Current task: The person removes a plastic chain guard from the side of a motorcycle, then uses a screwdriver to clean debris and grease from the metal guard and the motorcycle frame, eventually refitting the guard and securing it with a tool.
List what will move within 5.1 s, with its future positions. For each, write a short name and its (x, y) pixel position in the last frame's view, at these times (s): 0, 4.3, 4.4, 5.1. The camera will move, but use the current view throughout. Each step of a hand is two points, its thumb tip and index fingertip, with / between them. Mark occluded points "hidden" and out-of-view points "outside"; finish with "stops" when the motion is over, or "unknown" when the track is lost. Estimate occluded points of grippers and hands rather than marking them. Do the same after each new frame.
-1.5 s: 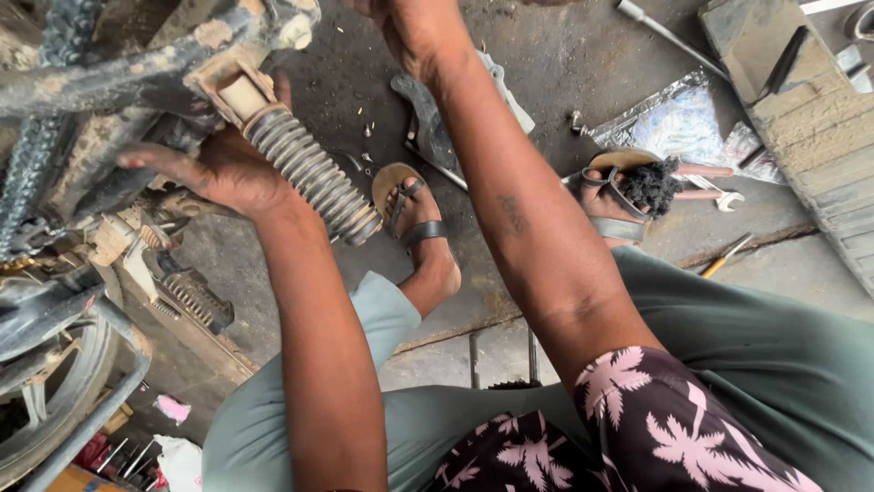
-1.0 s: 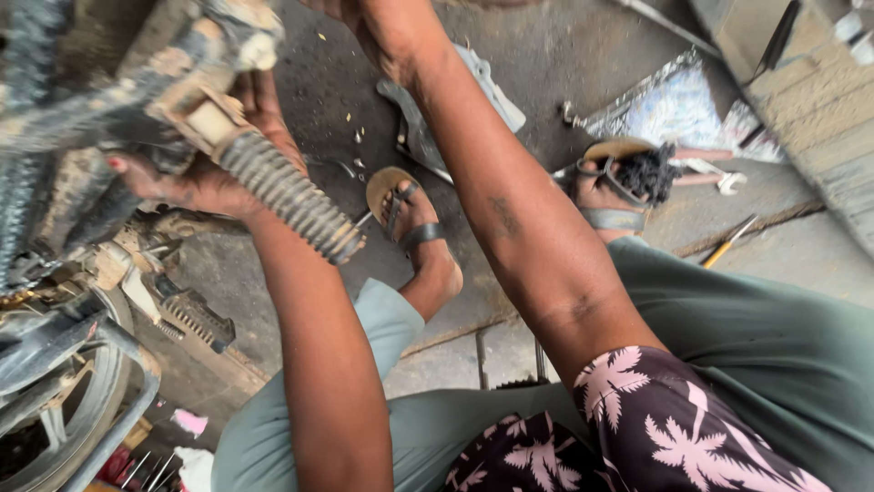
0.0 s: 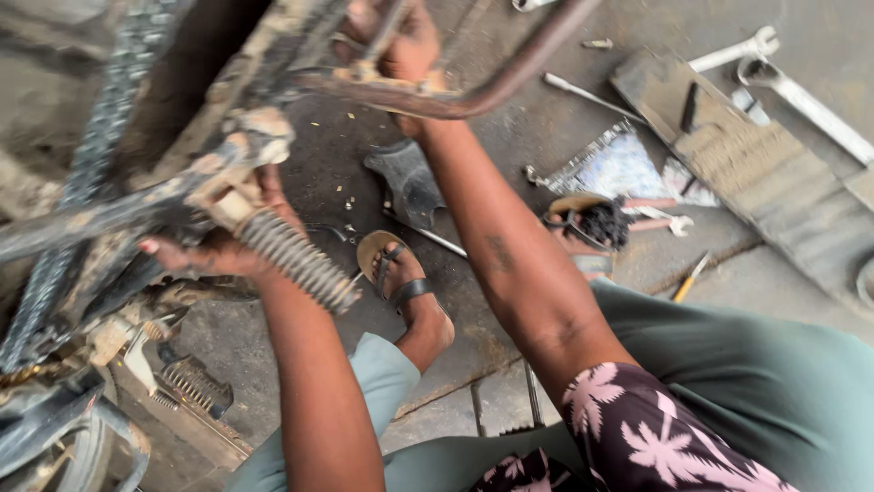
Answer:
black metal chain guard: (143, 271) (168, 314) (181, 308) (196, 279)
left hand: (148, 252)/(177, 157) (219, 276)/(226, 254) (219, 271)/(217, 239) (231, 246)/(240, 202)
right hand: (356, 6)/outside (393, 244)/(378, 232) (367, 261)/(357, 248) (356, 256)/(356, 240)

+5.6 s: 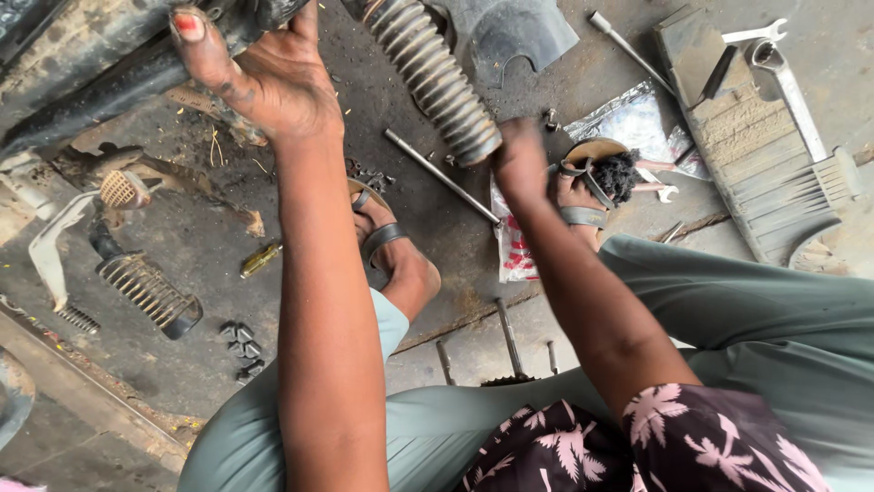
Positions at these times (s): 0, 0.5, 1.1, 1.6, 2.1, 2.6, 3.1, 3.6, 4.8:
black metal chain guard: (137, 79) (111, 62) (105, 12) outside outside outside outside (52, 33) hidden
left hand: (196, 53)/outside (153, 23)/outside outside outside outside outside outside (151, 38)/outside unknown
right hand: (501, 141)/(502, 122) (541, 100)/(551, 91) outside outside outside outside outside outside (474, 98)/(474, 99)

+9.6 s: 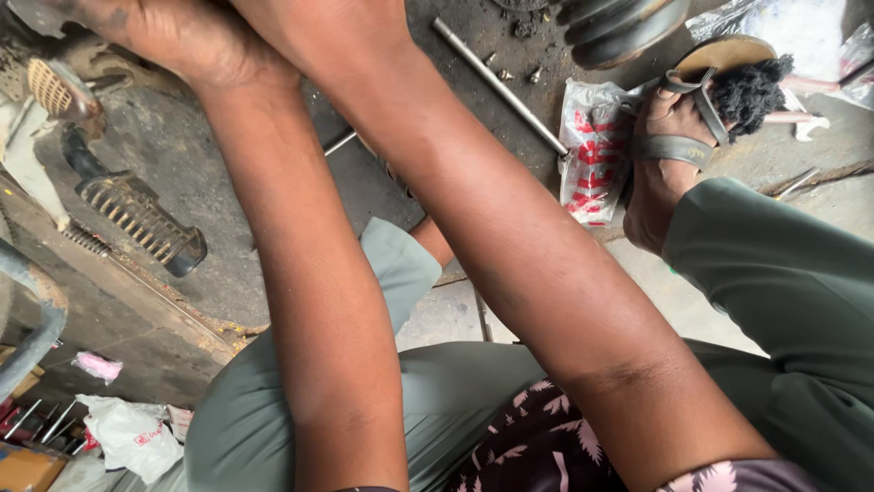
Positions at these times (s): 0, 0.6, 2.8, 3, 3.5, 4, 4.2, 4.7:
black metal chain guard: hidden hidden outside (75, 44) (83, 64) (36, 53) (24, 13) outside
left hand: (13, 18)/(12, 7) (38, 69)/(16, 45) outside (8, 84)/outside (14, 95)/outside (5, 140)/outside (5, 104)/outside outside
right hand: outside outside/(209, 11) unknown

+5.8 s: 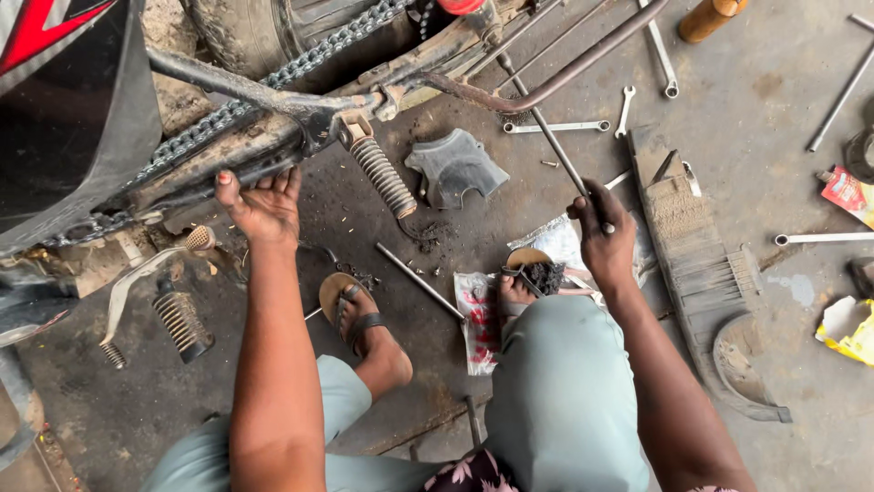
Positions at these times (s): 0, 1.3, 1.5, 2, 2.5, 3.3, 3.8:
T-handle socket wrench: (557, 148) (586, 135) (578, 134) (544, 154) (526, 132) stops
black metal chain guard: (259, 167) (278, 99) (282, 108) (274, 147) (271, 169) (270, 164) (260, 166)
left hand: (226, 178)/(253, 157) (259, 105)/(276, 95) (260, 109)/(281, 93) (251, 157)/(266, 138) (245, 175)/(268, 163) (235, 179)/(257, 156) (228, 176)/(251, 152)
right hand: (580, 200)/(584, 184) (632, 206)/(626, 195) (615, 221)/(633, 198) (601, 198)/(588, 204) (599, 208)/(612, 189) (586, 200)/(613, 183) (608, 176)/(578, 191)

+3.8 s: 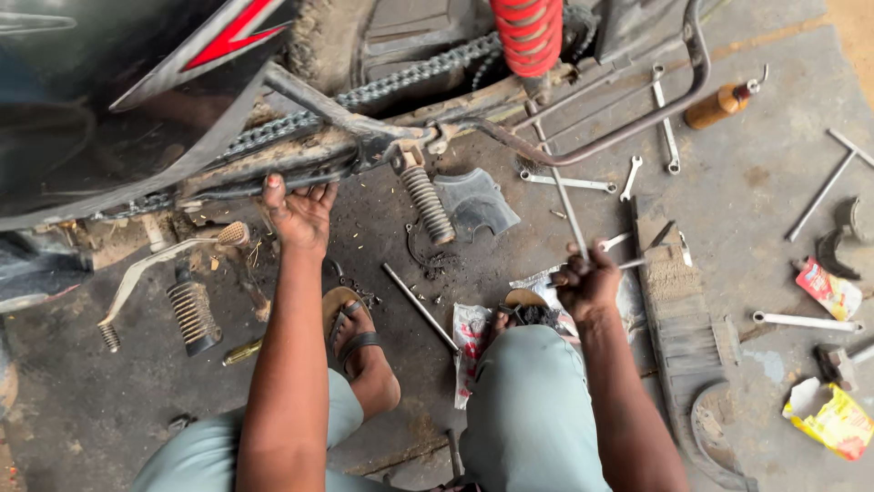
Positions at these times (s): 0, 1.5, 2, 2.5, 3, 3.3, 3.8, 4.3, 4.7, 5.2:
T-handle socket wrench: (563, 191) (560, 183) (563, 186) (548, 183) (542, 182) (539, 173) (552, 177) (565, 181) (552, 179) (544, 182)
black metal chain guard: (303, 178) (312, 183) (318, 162) (294, 168) (312, 158) (316, 150) (333, 146) stops
left hand: (277, 183)/(295, 164) (413, 154)/(425, 161) (408, 141)/(415, 140) (386, 147)/(396, 147) (389, 134)/(410, 145) (399, 132)/(403, 121) (465, 155)/(477, 164) (579, 186)/(579, 199) (566, 193)/(571, 201) (564, 194)/(566, 201)
right hand: (619, 236)/(590, 246) (607, 226)/(585, 231) (596, 243)/(609, 239) (580, 268)/(615, 223) (578, 221)/(571, 227) (587, 231)/(621, 226) (603, 217)/(635, 198) (587, 250)/(610, 214) (609, 224)/(602, 220) (607, 249)/(602, 253)

